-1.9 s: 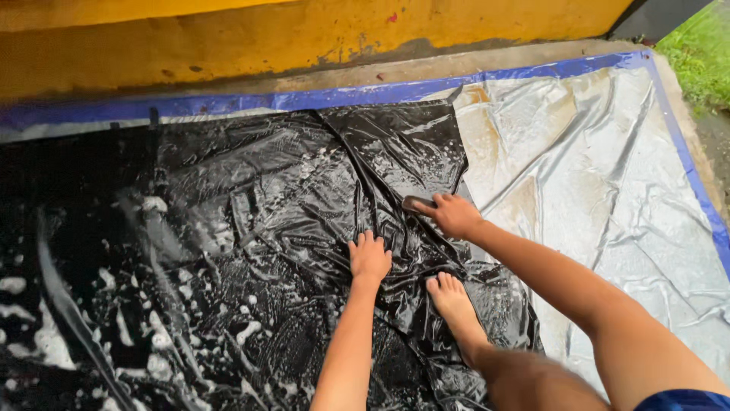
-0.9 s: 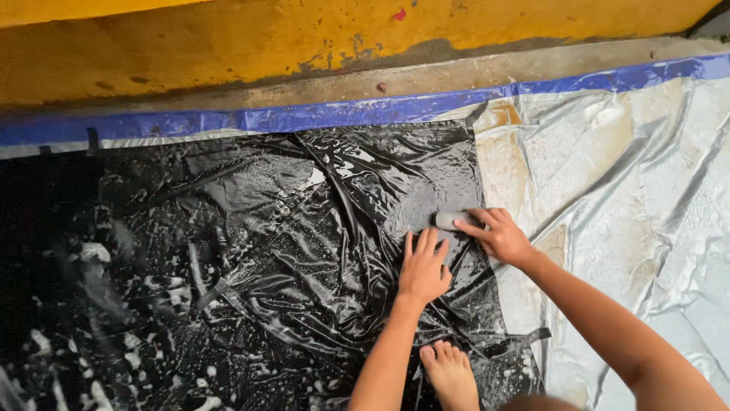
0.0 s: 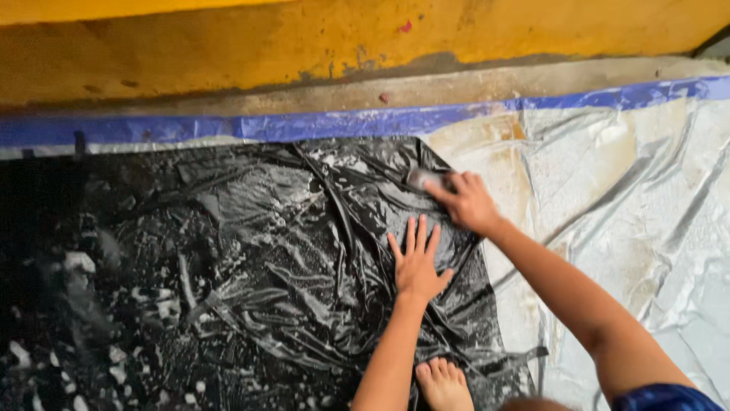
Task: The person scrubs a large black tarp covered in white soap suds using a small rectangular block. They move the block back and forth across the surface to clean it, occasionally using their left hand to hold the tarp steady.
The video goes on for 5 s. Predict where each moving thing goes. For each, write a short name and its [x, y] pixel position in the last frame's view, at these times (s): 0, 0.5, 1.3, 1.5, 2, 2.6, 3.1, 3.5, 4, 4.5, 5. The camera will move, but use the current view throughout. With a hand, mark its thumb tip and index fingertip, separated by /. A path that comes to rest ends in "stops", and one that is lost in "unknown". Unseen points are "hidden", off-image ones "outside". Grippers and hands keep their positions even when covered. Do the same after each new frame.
small grey scrub block: [424, 179] [406, 192] [383, 218] [439, 129] [416, 136] [342, 203] [365, 166] [360, 136] [402, 135] [407, 191] [319, 257]
left hand: [452, 275]/[439, 232] [417, 270]/[406, 248] [413, 270]/[405, 241] [413, 275]/[404, 243] [408, 279]/[397, 250] [379, 283]/[362, 253] [378, 283]/[361, 251] [381, 280]/[364, 248] [381, 282]/[365, 250] [382, 282]/[365, 249] [306, 292]/[274, 269]
right hand: [443, 201]/[424, 191] [420, 209]/[400, 199] [403, 239]/[382, 228] [437, 155]/[432, 129] [416, 163]/[409, 137] [360, 226]/[341, 214] [384, 187]/[361, 170] [371, 157]/[359, 144] [402, 162]/[395, 138] [422, 210]/[403, 199] [346, 268]/[324, 265]

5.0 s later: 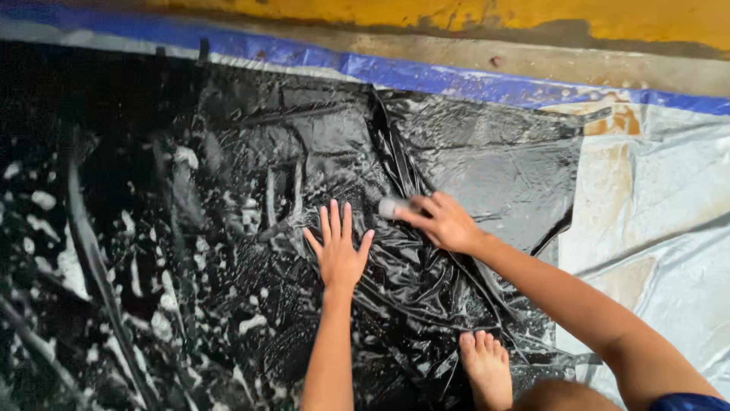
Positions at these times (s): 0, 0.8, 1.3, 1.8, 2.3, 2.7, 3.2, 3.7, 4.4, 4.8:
small grey scrub block: [395, 209] [392, 131] [387, 158] [354, 214] [334, 151] [315, 183] [394, 194] [458, 170] [415, 86] [396, 87]
left hand: [373, 239]/[348, 211] [354, 293]/[321, 271] [365, 261]/[359, 235] [381, 263]/[372, 239] [381, 268]/[366, 242] [382, 263]/[366, 238] [394, 286]/[377, 267] [375, 260]/[347, 230] [362, 297]/[332, 270] [367, 244]/[351, 219]
right hand: [418, 226]/[398, 217] [396, 162]/[384, 138] [396, 177]/[381, 166] [375, 227]/[352, 223] [345, 177]/[325, 159] [340, 222]/[323, 213] [434, 177]/[431, 175] [480, 199]/[470, 188] [416, 108]/[410, 81] [398, 112]/[387, 88]

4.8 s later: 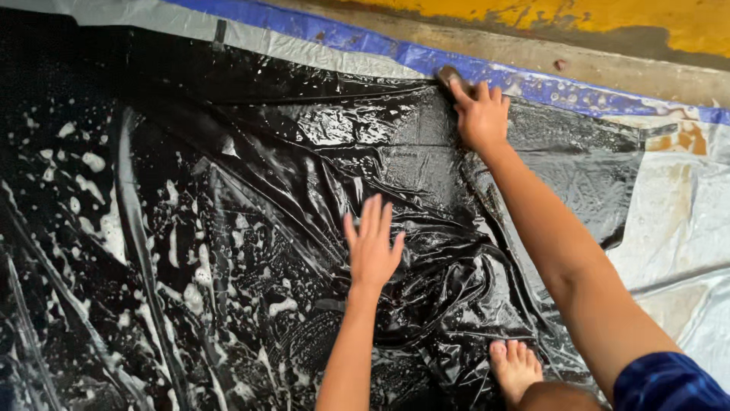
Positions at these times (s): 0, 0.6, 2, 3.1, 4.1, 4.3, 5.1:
small grey scrub block: [453, 82] [407, 152] [399, 140] [311, 213] [435, 96] [420, 75] [310, 89]
left hand: [405, 238]/[391, 212] [423, 229]/[406, 183] [430, 232]/[419, 184] [357, 287]/[327, 266] [354, 273]/[326, 257] [342, 265]/[307, 249] [320, 242]/[284, 227]
right hand: [451, 108]/[444, 82] [423, 175]/[403, 160] [410, 161]/[388, 146] [339, 218]/[315, 206] [436, 126]/[432, 95] [412, 102]/[415, 70] [319, 105]/[303, 85]

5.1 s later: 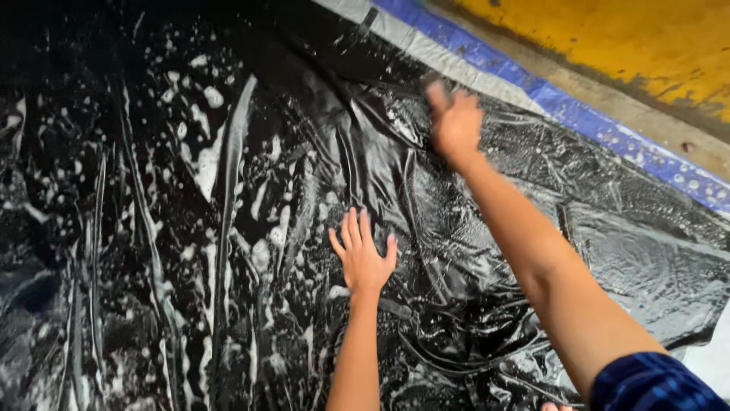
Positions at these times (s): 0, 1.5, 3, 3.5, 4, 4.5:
small grey scrub block: [436, 94] [375, 108] [396, 147] [368, 25] [325, 45] outside
left hand: [394, 240]/[365, 215] [392, 240]/[374, 212] [371, 221]/[337, 188] [374, 228]/[338, 190] [338, 130]/[318, 107] [329, 118]/[311, 83]
right hand: [438, 112]/[431, 88] [381, 132]/[366, 118] [404, 174]/[394, 157] [370, 52]/[364, 23] [338, 69]/[322, 56] [359, 23]/outside

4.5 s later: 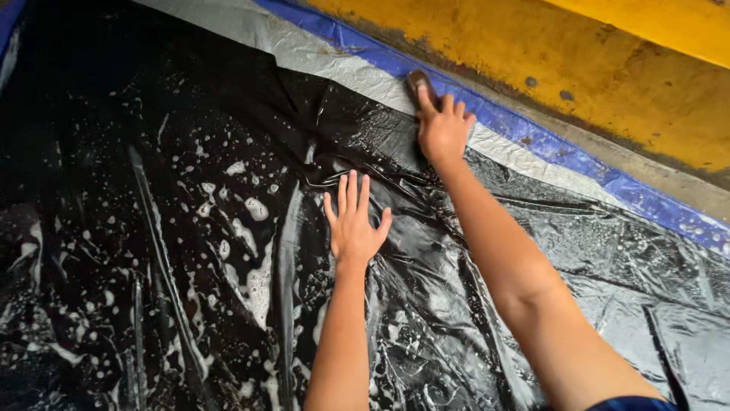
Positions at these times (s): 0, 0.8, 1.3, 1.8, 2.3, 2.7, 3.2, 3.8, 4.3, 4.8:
small grey scrub block: [421, 88] [497, 245] [599, 314] outside outside outside outside outside outside outside
large black tarp: [359, 377] [359, 377] [359, 377] [359, 377] [397, 385] [406, 389] [398, 390] outside outside outside
left hand: [389, 217]/[368, 183] [481, 311]/[475, 279] [507, 345]/[501, 313] [509, 335]/[490, 303] outside outside outside/[460, 410] outside/[563, 404] outside outside
right hand: [418, 116]/[418, 87] [508, 276]/[494, 256] [585, 343]/[594, 325] outside outside outside outside outside outside outside

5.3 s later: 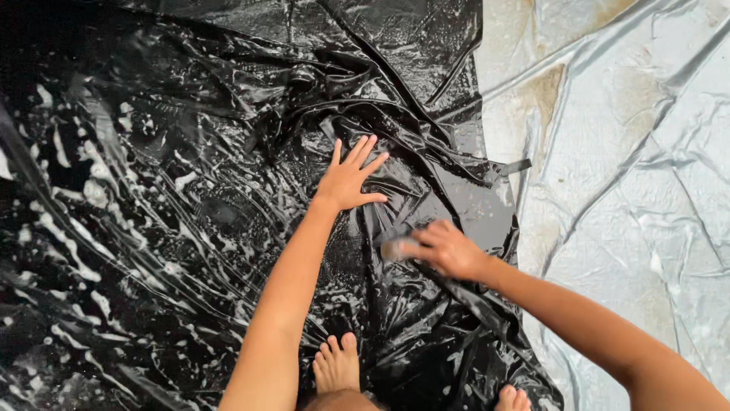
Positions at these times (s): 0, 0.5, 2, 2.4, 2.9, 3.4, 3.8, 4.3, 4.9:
small grey scrub block: [399, 249] [393, 160] [398, 206] [412, 113] [445, 249] [489, 276] [519, 307] [478, 359] [538, 312]
large black tarp: [186, 180] [186, 180] [186, 180] [186, 180] [186, 180] [186, 180] [193, 194] [180, 217] [269, 249]
left hand: [394, 205]/[392, 158] [335, 207]/[330, 178] [378, 300]/[346, 253] [387, 289]/[345, 238] [378, 259]/[338, 211] [477, 380]/[477, 344] [507, 402]/[500, 396] outside outside
right hand: [417, 264]/[402, 255] [402, 185]/[405, 145] [408, 225]/[406, 196] [420, 133]/[426, 101] [463, 264]/[449, 251] [501, 293]/[485, 273] [525, 328]/[515, 302] [484, 378]/[469, 356] [545, 332]/[536, 309]

